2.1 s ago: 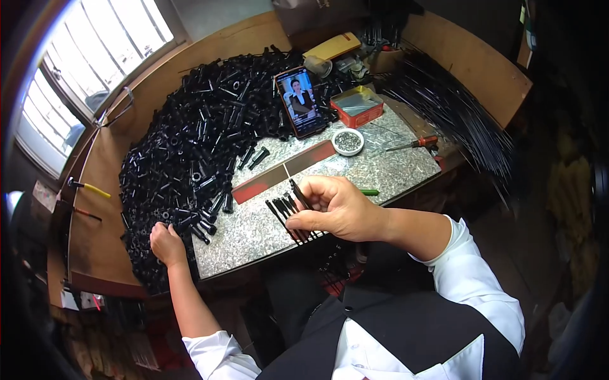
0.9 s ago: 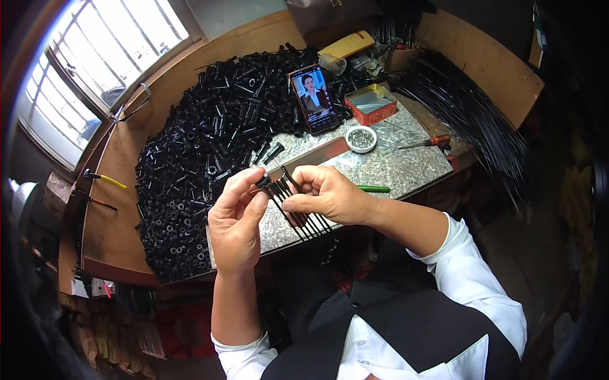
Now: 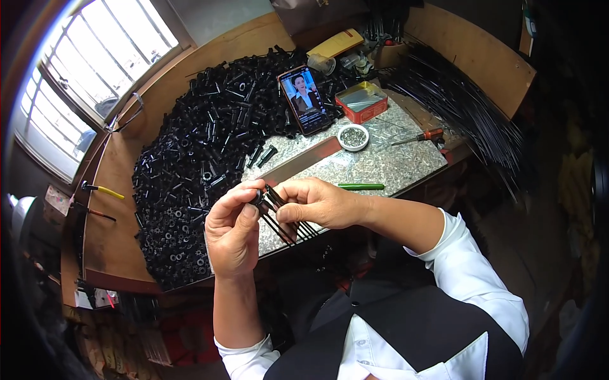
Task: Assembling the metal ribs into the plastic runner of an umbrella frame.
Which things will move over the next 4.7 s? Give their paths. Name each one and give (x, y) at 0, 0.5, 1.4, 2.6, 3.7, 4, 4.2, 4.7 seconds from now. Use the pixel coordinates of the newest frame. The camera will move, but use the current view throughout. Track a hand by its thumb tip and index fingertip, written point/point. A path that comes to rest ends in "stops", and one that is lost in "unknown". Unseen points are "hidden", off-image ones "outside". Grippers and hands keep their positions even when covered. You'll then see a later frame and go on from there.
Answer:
bundle of black umbrella ribs threaded on wire: (284, 218) (284, 226) (284, 226) (269, 245) (286, 249) (289, 248) (289, 249) (287, 266)
black plastic runner: (256, 199) (259, 207) (253, 204) (244, 235) (272, 245) (277, 244) (276, 247) (273, 262)
green-handled pincers: (354, 187) (354, 187) (354, 187) (327, 193) (328, 198) (327, 206) (332, 214) (330, 265)
left hand: (251, 210)/(250, 189) (254, 219)/(260, 189) (265, 208)/(250, 193) (255, 225)/(243, 217) (308, 246)/(271, 225) (308, 233)/(286, 223) (304, 234)/(290, 229) (304, 272)/(295, 253)
right hand: (278, 210)/(279, 216) (277, 220)/(282, 229) (274, 225)/(287, 217) (330, 209)/(337, 195) (348, 189)/(351, 178) (347, 193)/(348, 183) (353, 209)/(360, 197) (361, 280)/(355, 262)

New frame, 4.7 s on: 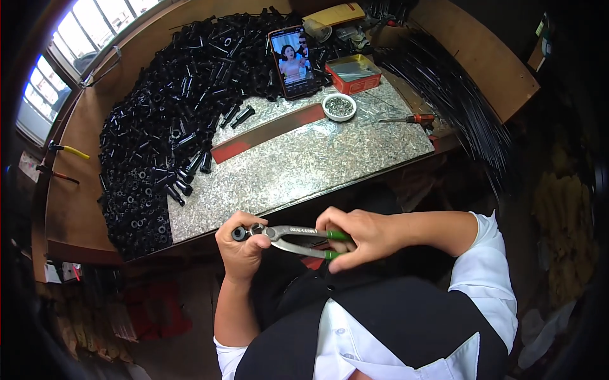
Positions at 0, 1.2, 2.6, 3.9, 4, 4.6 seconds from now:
bundle of black umbrella ribs threaded on wire: (255, 239) (259, 244) (285, 251) (289, 243) (288, 242) (278, 245)
black plastic runner: (240, 234) (248, 240) (251, 245) (260, 239) stops
green-handled pincers: (304, 241) (301, 233) (322, 102) (284, 198) (284, 199) (292, 216)
left hand: (275, 247)/(264, 225) (279, 250)/(268, 219) (283, 252)/(253, 209) (290, 245)/(259, 203) (286, 245)/(257, 203) (284, 253)/(253, 203)
right hand: (336, 261)/(330, 240) (321, 246)/(330, 232) (342, 107)/(342, 103) (277, 220)/(280, 213) (275, 223)/(278, 217) (269, 237)/(271, 232)

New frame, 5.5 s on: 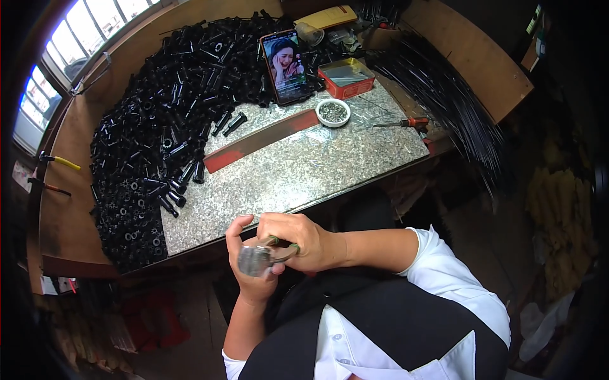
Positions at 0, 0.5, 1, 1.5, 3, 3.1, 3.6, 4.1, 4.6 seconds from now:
bundle of black umbrella ribs threaded on wire: (250, 258) (236, 259) (248, 258) (249, 257) hidden hidden hidden hidden hidden
black plastic runner: (232, 255) (220, 257) (235, 255) (236, 253) hidden hidden hidden hidden hidden
green-handled pincers: (271, 253) (281, 239) (290, 236) (291, 239) (326, 159) stops
bundle of black umbrella ribs: hidden hidden hidden hidden hidden hidden hidden (449, 90) (469, 76)
left hand: (282, 267)/(244, 216) (248, 270)/(217, 217) (281, 252)/(240, 222) (281, 250)/(239, 221) unknown
right hand: (264, 262)/(268, 246) (310, 245)/(284, 220) (320, 225)/(282, 207) (329, 236)/(287, 211) (386, 112)/(391, 98) (420, 95)/(426, 86) (439, 92)/(451, 85) (458, 91)/(462, 88) (475, 87)/(480, 86)

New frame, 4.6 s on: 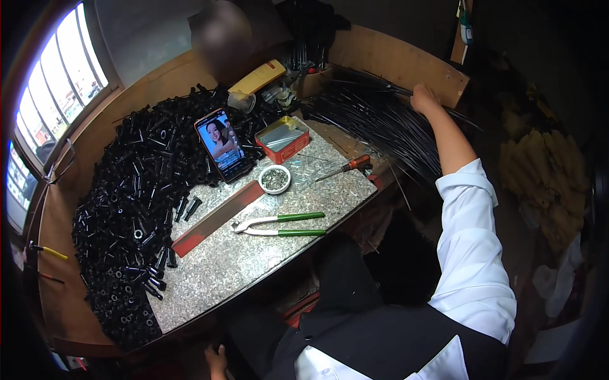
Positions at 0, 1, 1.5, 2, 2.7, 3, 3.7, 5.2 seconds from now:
bundle of black umbrella ribs: (404, 93) (373, 47) (208, 129) (157, 244) (155, 251) (145, 270) (151, 266) (228, 273)
single black umbrella rib: hidden hidden hidden (128, 215) (166, 200) (328, 96) hidden hidden
left hand: (223, 347)/(212, 344) (225, 332)/(219, 330) (268, 231)/(174, 202) (186, 231)/(173, 224) (159, 231)/(156, 229) (130, 245)/(134, 236) (126, 225)/(124, 221) (258, 306)/(236, 263)
right hand: (413, 102)/(418, 99) (391, 69)/(401, 60) (270, 163)/(288, 151) (181, 260)/(189, 238) (203, 213)/(209, 200) (317, 92)/(326, 90) (244, 313)/(239, 303) (276, 294)/(278, 292)

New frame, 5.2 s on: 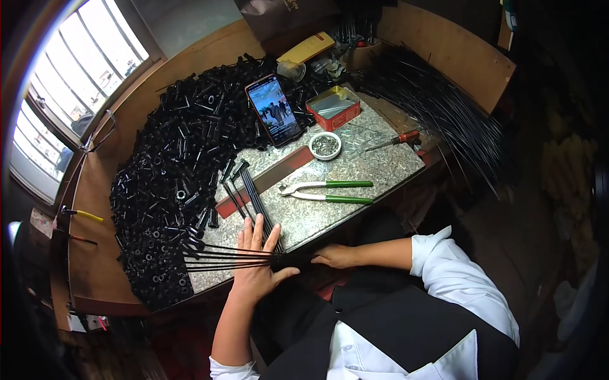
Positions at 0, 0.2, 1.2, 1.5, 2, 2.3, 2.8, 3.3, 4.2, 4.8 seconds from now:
bundle of black umbrella ribs: (268, 237) (275, 228) (278, 226) (274, 224) stops
left hand: (296, 272)/(279, 227) (307, 263)/(293, 225) (304, 254)/(281, 219) (302, 254)/(277, 213) (305, 258)/(278, 214) (303, 253)/(278, 214) stops
right hand: (313, 263)/(315, 262) (315, 257)/(317, 254) (334, 276)/(324, 259) (332, 258)/(320, 243) (337, 106)/(335, 105) (342, 102)/(339, 102) (345, 98)/(342, 98) (342, 102)/(339, 101) (273, 162)/(270, 163) (269, 164)/(261, 163)

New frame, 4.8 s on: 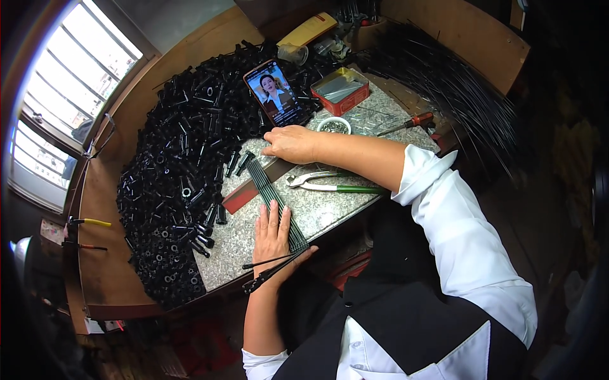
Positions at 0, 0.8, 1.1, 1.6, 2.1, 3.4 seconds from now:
right hand: (276, 153)/(267, 153) (273, 152)/(273, 151) (269, 156)/(268, 155) (336, 82)/(332, 82) (356, 84)/(353, 81) (354, 78)/(350, 77)

